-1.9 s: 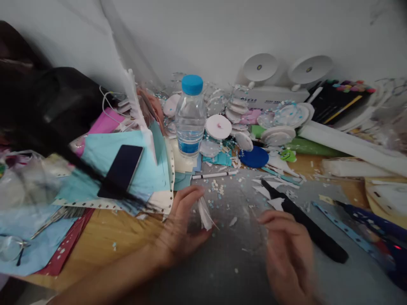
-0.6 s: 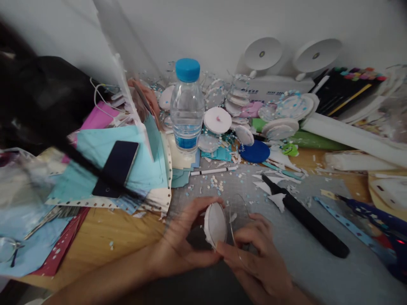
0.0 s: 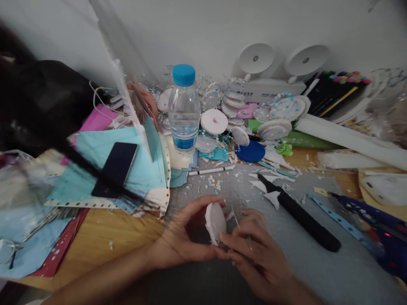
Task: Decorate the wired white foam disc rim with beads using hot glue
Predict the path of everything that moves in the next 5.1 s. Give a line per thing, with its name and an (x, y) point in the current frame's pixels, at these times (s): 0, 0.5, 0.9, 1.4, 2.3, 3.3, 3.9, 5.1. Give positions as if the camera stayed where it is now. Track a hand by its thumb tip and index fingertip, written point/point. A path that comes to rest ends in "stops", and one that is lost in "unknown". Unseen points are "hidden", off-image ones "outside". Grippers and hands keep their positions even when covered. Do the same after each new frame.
white foam disc with wire coil: (216, 223) (218, 226) (217, 224) (216, 224) (208, 235) (226, 221) (224, 226) (228, 218)
left hand: (226, 261)/(223, 201) (227, 271)/(225, 200) (223, 250)/(227, 201) (216, 236)/(225, 198) (215, 214)/(222, 206) (206, 209)/(207, 218) (207, 205)/(203, 230) (220, 242)/(216, 240)
right hand: (235, 247)/(222, 239) (231, 248)/(216, 240) (237, 257)/(218, 239) (250, 267)/(223, 243) (232, 227)/(230, 236) (232, 234)/(226, 248) (233, 235)/(227, 256) (233, 237)/(228, 258)

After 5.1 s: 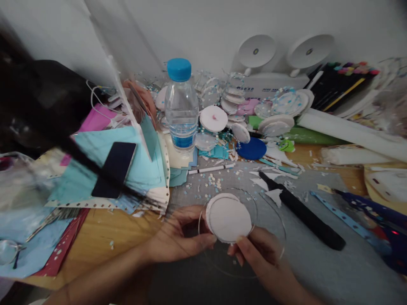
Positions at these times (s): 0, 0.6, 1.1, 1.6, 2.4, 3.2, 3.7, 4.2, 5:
white foam disc with wire coil: (228, 218) (223, 215) (218, 218) (218, 226) (214, 222) (213, 226) (207, 226) (199, 216) (207, 237)
left hand: (220, 242)/(215, 240) (213, 241)/(217, 201) (217, 269)/(214, 193) (216, 267)/(204, 180) (220, 270)/(215, 210) (217, 267)/(207, 207) (223, 287)/(214, 203) (218, 255)/(206, 194) (220, 299)/(223, 218)
right hand: (233, 236)/(228, 257) (228, 228)/(226, 254) (227, 227)/(228, 255) (225, 231)/(237, 259) (223, 232)/(221, 262) (224, 235)/(221, 257) (219, 237)/(224, 262) (239, 214)/(232, 228) (229, 229)/(224, 212)

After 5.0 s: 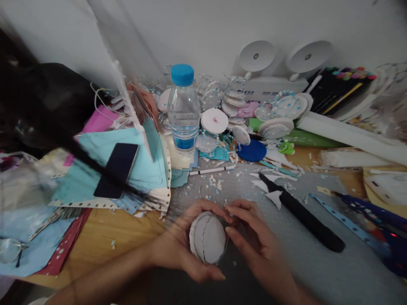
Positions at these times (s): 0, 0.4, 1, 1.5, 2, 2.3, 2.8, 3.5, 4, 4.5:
white foam disc with wire coil: (208, 237) (207, 237) (207, 236) (209, 240) (207, 233) stops
left hand: (221, 298)/(224, 218) (222, 279)/(225, 222) (223, 282)/(224, 218) outside/(228, 222) (221, 289)/(224, 209) (221, 291)/(225, 213) (221, 291)/(226, 214) (218, 279)/(226, 212) (217, 273)/(223, 210) (219, 279)/(224, 213)
right hand: (230, 229)/(224, 212) (239, 249)/(235, 245) (235, 254)/(219, 245) (229, 255)/(216, 242) (237, 252)/(218, 247) (234, 255)/(215, 251) (235, 253)/(213, 252) (233, 259)/(222, 246) (232, 257)/(220, 247) (230, 259)/(215, 249)

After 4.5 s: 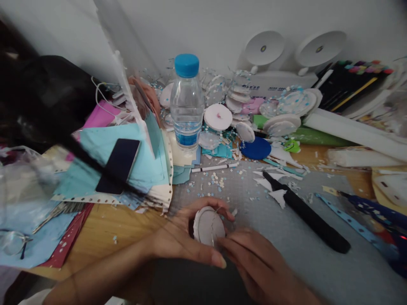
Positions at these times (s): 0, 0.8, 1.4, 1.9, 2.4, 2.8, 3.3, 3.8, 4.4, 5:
white foam disc with wire coil: (209, 228) (208, 226) (209, 232) (211, 234) (212, 226) (216, 228) (223, 240) (226, 236) (223, 235) (207, 259)
left hand: (222, 278)/(227, 211) (222, 273)/(227, 207) (221, 298)/(229, 211) (223, 299)/(234, 216) (224, 272)/(223, 200) (220, 284)/(219, 199) (216, 296)/(223, 206) (221, 279)/(229, 204) (220, 263)/(227, 207) (205, 240)/(205, 225)
right hand: (234, 258)/(218, 247) (238, 255)/(218, 249) (240, 259)/(220, 252) (238, 256)/(218, 253) (243, 251)/(226, 240) (270, 242)/(257, 225) (239, 218)/(243, 235) (242, 217)/(245, 232) (238, 219)/(239, 232) (250, 225)/(238, 227)

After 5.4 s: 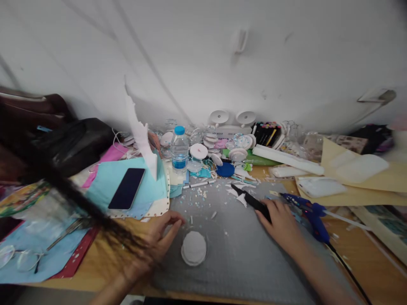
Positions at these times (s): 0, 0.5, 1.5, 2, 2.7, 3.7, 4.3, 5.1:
white foam disc with wire coil: (194, 248) (194, 248) (197, 245) (197, 248) (197, 247) (196, 248) (195, 229) (191, 247)
thick black pen-shaped tool: (255, 204) (273, 196) (248, 192) stops
left hand: (181, 221)/(184, 223) (177, 224)/(181, 225) (186, 251)/(192, 239) (199, 257)/(209, 249) (196, 260)/(205, 259) (195, 234)/(198, 239) (197, 218)/(206, 206) (192, 241)/(207, 221)
right hand: (259, 209)/(260, 203) (270, 204)/(272, 204) (252, 181)/(249, 182) (254, 180)/(253, 184) (257, 209)/(253, 210) (256, 182)/(246, 191) (241, 189)/(237, 190) (242, 192)/(242, 194)

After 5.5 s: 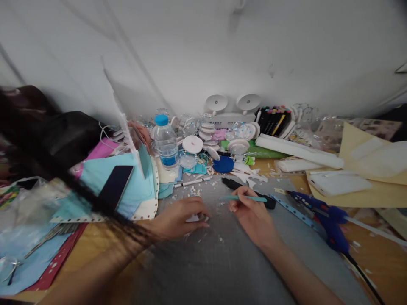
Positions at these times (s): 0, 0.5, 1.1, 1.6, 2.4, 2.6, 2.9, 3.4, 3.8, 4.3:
white foam disc with wire coil: (193, 219) (196, 228) stops
teal tweezers: (245, 198) (244, 199) (238, 204) (253, 192) (244, 202) (248, 207) (239, 204) (244, 199) (225, 208) (219, 211)
left hand: (208, 225)/(211, 221) (204, 213)/(207, 215) (216, 214)/(219, 211) (137, 194)/(135, 199) (184, 199)/(189, 198) (192, 208)/(198, 205) (181, 201)/(188, 202) (183, 203)/(189, 203) (197, 221)/(200, 208) (199, 221)/(200, 214)
right hand: (239, 195)/(241, 199) (240, 196)/(241, 201) (238, 202)/(236, 204) (242, 190)/(243, 189) (233, 201)/(233, 203) (232, 203)/(231, 204) (230, 202)/(230, 203) (231, 198)/(233, 200) (220, 208)/(222, 206) (216, 212)/(217, 211)

